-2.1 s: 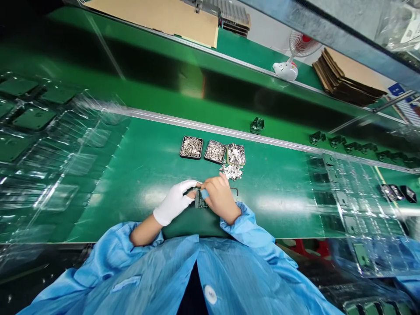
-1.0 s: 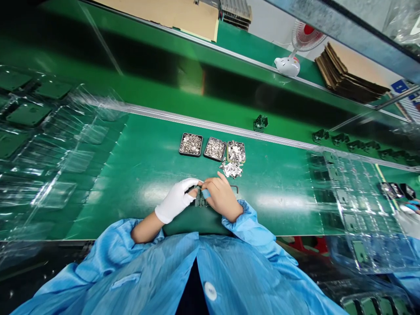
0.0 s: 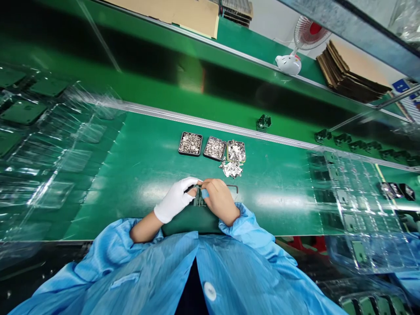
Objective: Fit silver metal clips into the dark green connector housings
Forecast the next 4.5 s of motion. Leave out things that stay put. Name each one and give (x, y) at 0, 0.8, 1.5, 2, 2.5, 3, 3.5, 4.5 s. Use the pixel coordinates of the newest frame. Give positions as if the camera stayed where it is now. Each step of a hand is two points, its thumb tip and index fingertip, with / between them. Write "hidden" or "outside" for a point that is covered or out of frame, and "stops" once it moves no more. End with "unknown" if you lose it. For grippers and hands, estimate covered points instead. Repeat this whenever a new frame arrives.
dark green connector housing: (200, 197) (201, 194) (198, 193) (187, 179) (178, 93) (190, 99) stops
left hand: (197, 187)/(202, 184) (199, 183)/(200, 175) (195, 181)/(194, 170) (192, 192)/(187, 173) (184, 97)/(178, 88) (141, 94)/(134, 85) outside (140, 187)/(146, 185)
right hand: (206, 193)/(199, 190) (209, 185)/(206, 182) (210, 188)/(208, 180) (198, 184)/(200, 169) (196, 201)/(190, 186) (196, 201)/(188, 193) (193, 206)/(185, 202) (191, 207)/(189, 183)

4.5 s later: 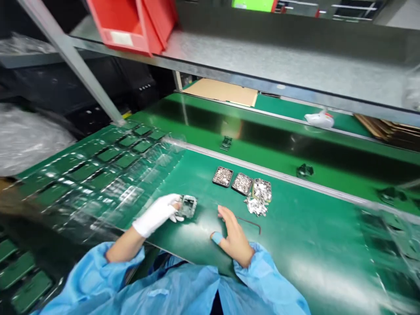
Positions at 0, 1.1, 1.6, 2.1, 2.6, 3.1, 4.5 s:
dark green connector housing: (186, 207) (221, 223) (221, 223) (221, 223) (221, 223) (221, 220) (218, 224)
left hand: (182, 202)/(184, 202) (218, 175)/(215, 178) (222, 182)/(217, 183) (229, 214)/(229, 213) (231, 219)/(227, 220) (221, 223)/(221, 207) (225, 230)/(224, 215)
right hand: (214, 233)/(216, 209) (221, 225)/(223, 205) (228, 221)/(229, 203) (233, 215)/(230, 214) (229, 220)/(230, 219) (234, 218)/(234, 220) (230, 222)/(227, 223)

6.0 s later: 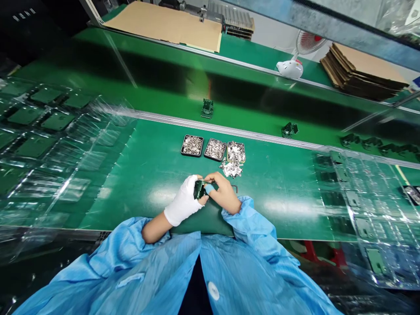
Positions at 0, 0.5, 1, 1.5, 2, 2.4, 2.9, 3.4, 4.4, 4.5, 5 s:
left hand: (206, 194)/(202, 178) (200, 187)/(203, 185) (198, 186)/(199, 177) (196, 179)/(197, 180) (197, 179)/(199, 181) (197, 180)/(200, 180) (195, 178)/(198, 179) (196, 178)/(199, 180) (204, 185)/(201, 192) (205, 185)/(202, 191) (203, 192)/(200, 182)
right hand: (209, 185)/(205, 181) (210, 191)/(200, 185) (243, 172)/(238, 171) (230, 152)/(224, 151) (223, 151)/(216, 149) (222, 151)/(217, 150) (225, 152)/(222, 152) (224, 153)/(218, 150) (208, 183)/(205, 186) (207, 188)/(206, 188) (213, 186)/(212, 188)

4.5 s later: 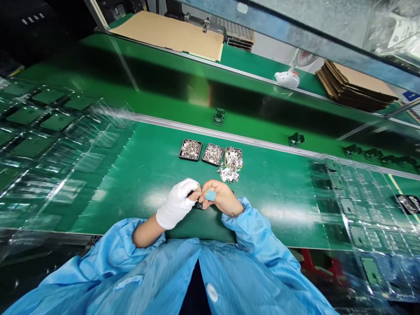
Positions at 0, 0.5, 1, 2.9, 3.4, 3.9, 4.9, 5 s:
dark green connector housing: (198, 203) (196, 196) (197, 197) hidden (190, 198) (191, 198) (192, 197) (202, 190)
left hand: (202, 189)/(198, 196) (199, 197)/(197, 186) (202, 201)/(199, 189) unknown
right hand: (203, 192)/(202, 192) (210, 191)/(209, 193) (207, 192)/(203, 193) (212, 191)/(209, 190) (218, 192)/(213, 192) (211, 197)/(203, 195) (205, 194)/(205, 196) (201, 198)/(201, 199)

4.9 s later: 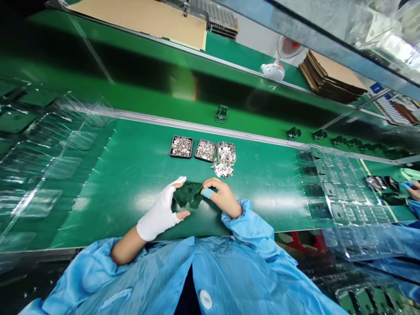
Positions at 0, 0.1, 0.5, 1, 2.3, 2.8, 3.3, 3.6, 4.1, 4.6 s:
dark green connector housing: (188, 195) (199, 187) (191, 194) (192, 194) (191, 197) (192, 196) (195, 195) (193, 194) (189, 189) (142, 98)
left hand: (189, 208)/(183, 184) (189, 207)/(183, 180) (190, 202)/(187, 183) (188, 202)/(188, 181) (190, 184)/(188, 190) (189, 189)/(194, 184) (191, 185)/(191, 179) (189, 184)/(186, 172) (188, 200)/(184, 180) (145, 100)/(137, 93)
right hand: (202, 190)/(202, 192) (198, 195)/(198, 195) (222, 160)/(217, 159) (228, 159)/(223, 159) (195, 185)/(190, 184) (196, 187)/(192, 188) (196, 186)/(195, 184) (200, 183)/(198, 179) (191, 191)/(193, 175) (196, 198)/(188, 185)

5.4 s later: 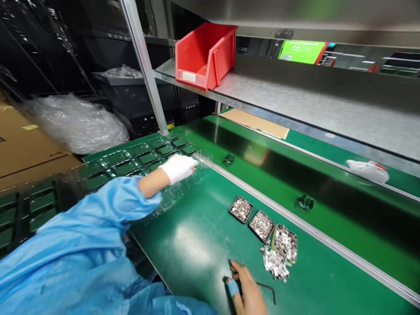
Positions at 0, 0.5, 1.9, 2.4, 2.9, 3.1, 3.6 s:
dark green connector housing: hidden (128, 179) (228, 252) (231, 256) (232, 257) stops
left hand: (192, 169)/(194, 167) (126, 184)/(142, 178) unknown
right hand: (231, 282)/(227, 264) (236, 275)/(232, 263) (224, 266)/(233, 238) (232, 266)/(237, 243) (237, 264)/(239, 243) (240, 266)/(240, 247) (224, 285)/(215, 280)

